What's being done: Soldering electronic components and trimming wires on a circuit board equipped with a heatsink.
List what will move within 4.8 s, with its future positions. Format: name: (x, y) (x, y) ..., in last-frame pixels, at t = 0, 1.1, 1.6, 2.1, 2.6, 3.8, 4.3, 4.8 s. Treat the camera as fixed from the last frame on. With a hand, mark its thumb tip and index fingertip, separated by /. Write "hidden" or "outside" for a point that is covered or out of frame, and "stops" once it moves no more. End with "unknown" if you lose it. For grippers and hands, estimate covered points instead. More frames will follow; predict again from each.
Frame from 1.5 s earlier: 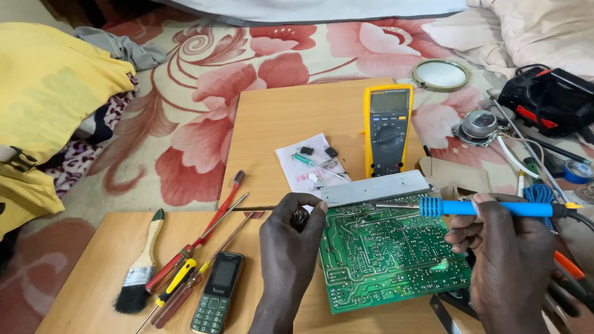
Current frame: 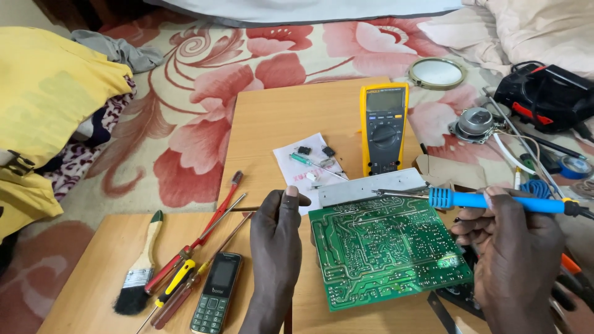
blue soldering iron: (471, 199) (473, 203) (476, 202) (482, 200) (484, 199) (490, 197) stops
thin piece of solder wire: hidden (321, 213) hidden hidden hidden (344, 219) (341, 219) (339, 218)
left hand: (290, 189)/(308, 210) (326, 217)/(327, 214) (343, 220)/(337, 220) (340, 211)/(348, 220) (342, 209)/(345, 221) (339, 217)/(346, 221) (336, 212)/(346, 216) (340, 216)/(351, 209)
right hand: (494, 190)/(485, 192) (497, 193)/(481, 202) (503, 195)/(479, 207) (510, 193)/(489, 204) (513, 191)/(495, 195) (518, 190)/(500, 193) stops

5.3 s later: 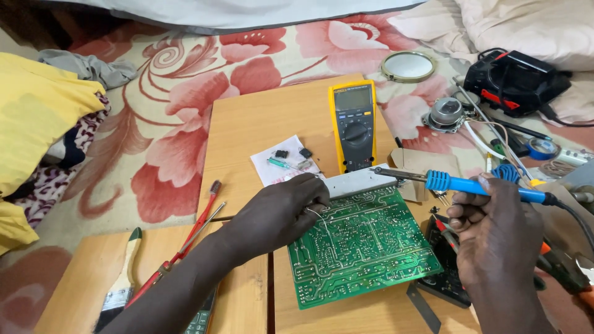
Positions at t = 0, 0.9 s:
blue soldering iron: (463, 185) (428, 195)
left hand: (318, 210)/(318, 209) (297, 224)/(300, 225)
right hand: (487, 177)/(472, 180) (443, 182)/(431, 198)

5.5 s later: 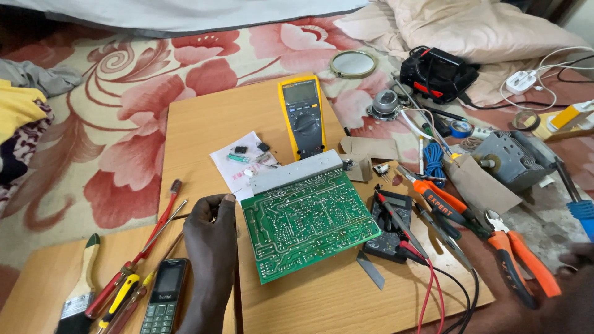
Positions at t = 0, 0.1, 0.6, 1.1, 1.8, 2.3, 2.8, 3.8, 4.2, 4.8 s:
metal nail clipper: hidden hidden hidden hidden (301, 178) (284, 192) (299, 176) (284, 188) (281, 193) (278, 196)
thin piece of solder wire: hidden hidden hidden hidden (267, 216) hidden hidden (276, 201) (273, 202) (271, 202)
left hand: (229, 197)/(236, 204) (228, 198)/(235, 204) (238, 205)/(243, 212) (235, 200)/(234, 207) (298, 207)/(297, 204) (271, 194)/(263, 185) (257, 183)/(254, 186) (262, 208)/(268, 202) stops
right hand: (585, 229)/(571, 230) (544, 214)/(530, 222) (442, 177)/(441, 172) (446, 168)/(438, 160) (330, 170)/(329, 160) (304, 185)/(298, 175) (300, 188)/(306, 157) (291, 206)/(281, 163) (297, 212)/(273, 174) (298, 212)/(268, 179)

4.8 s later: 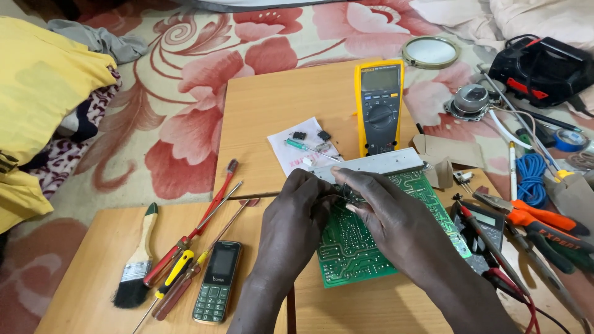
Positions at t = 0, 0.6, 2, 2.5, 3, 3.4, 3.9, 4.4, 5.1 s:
metal nail clipper: (344, 191) (344, 193) (347, 195) (385, 164) (368, 177) (366, 178) (362, 182) (362, 182) (354, 185)
thin piece of solder wire: (332, 196) (331, 196) (332, 197) (321, 191) (311, 185) stops
left hand: (325, 203)/(329, 194) (322, 205)/(328, 197) (324, 202)/(331, 195) (313, 186)/(315, 178) (313, 187)/(319, 187) stops
right hand: (363, 212)/(338, 172) (362, 213)/(334, 174) (362, 214)/(344, 178) (380, 189)/(392, 137) (375, 201)/(373, 146) (376, 201)/(372, 148) (376, 201)/(360, 156) (371, 198)/(360, 156) (371, 204)/(351, 163)

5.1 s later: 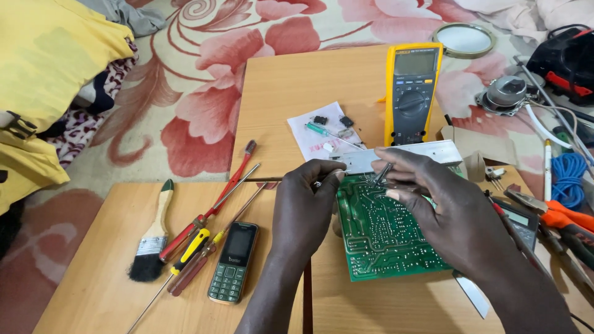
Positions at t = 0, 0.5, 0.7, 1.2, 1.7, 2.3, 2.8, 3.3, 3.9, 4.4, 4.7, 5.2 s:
green circuit board with aluminium heatsink: (407, 211) (407, 211) (407, 211) (407, 211) (407, 211) (407, 211) (407, 211) (412, 212) (424, 195) (437, 178) (427, 189) (415, 211)
metal nail clipper: (382, 173) (379, 176) (381, 176) (380, 179) (380, 180) (386, 178) (450, 150) (468, 155) (509, 141) (554, 142) (522, 140) (474, 146)
thin piece of solder wire: (337, 173) hidden hidden hidden hidden hidden hidden hidden (319, 169) (333, 169) (329, 169) hidden
left hand: (338, 174)/(346, 171) (339, 173)/(347, 172) (339, 173)/(347, 170) (339, 172)/(347, 170) (339, 172)/(347, 171) (340, 173)/(347, 170) (347, 174)/(345, 161) (344, 160)/(334, 195) (356, 174)/(346, 148) (369, 186)/(330, 124) (359, 168)/(355, 150) (351, 165)/(334, 196)
right hand: (399, 195)/(381, 150) (395, 199)/(377, 155) (394, 199)/(379, 154) (388, 206)/(379, 156) (387, 208)/(377, 162) (392, 193)/(392, 159) (441, 156)/(470, 122) (463, 153)/(486, 131) (511, 138)/(517, 121) (575, 141)/(559, 110) (531, 141)/(528, 116) (463, 149)/(486, 120)

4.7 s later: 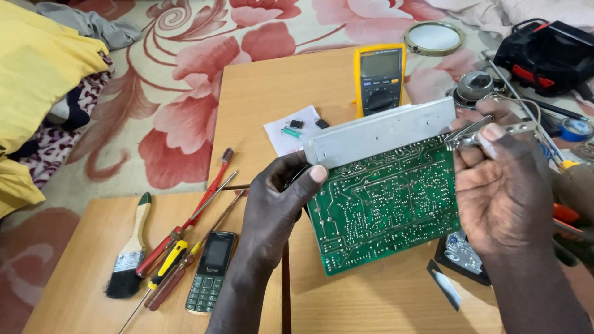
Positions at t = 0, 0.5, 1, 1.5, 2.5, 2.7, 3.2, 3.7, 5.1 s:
green circuit board with aluminium heatsink: (386, 188) (380, 210) stops
metal nail clipper: (477, 135) (436, 143) (379, 158) (375, 159) (373, 160) (374, 162) (395, 149) (369, 159) (374, 153)
left hand: (323, 171)/(323, 153) (321, 168)/(306, 199) (322, 167)/(309, 199) (323, 167)/(306, 201) (324, 167)/(305, 201) (325, 167)/(303, 201) (325, 167)/(304, 202) (324, 167)/(311, 199) (326, 166)/(309, 203)
right hand: (483, 135)/(482, 112) (425, 146)/(446, 117) (378, 182)/(384, 132) (375, 184)/(380, 137) (372, 187)/(380, 139) (372, 184)/(379, 143) (385, 177)/(408, 125) (365, 187)/(374, 129) (369, 181)/(382, 120)

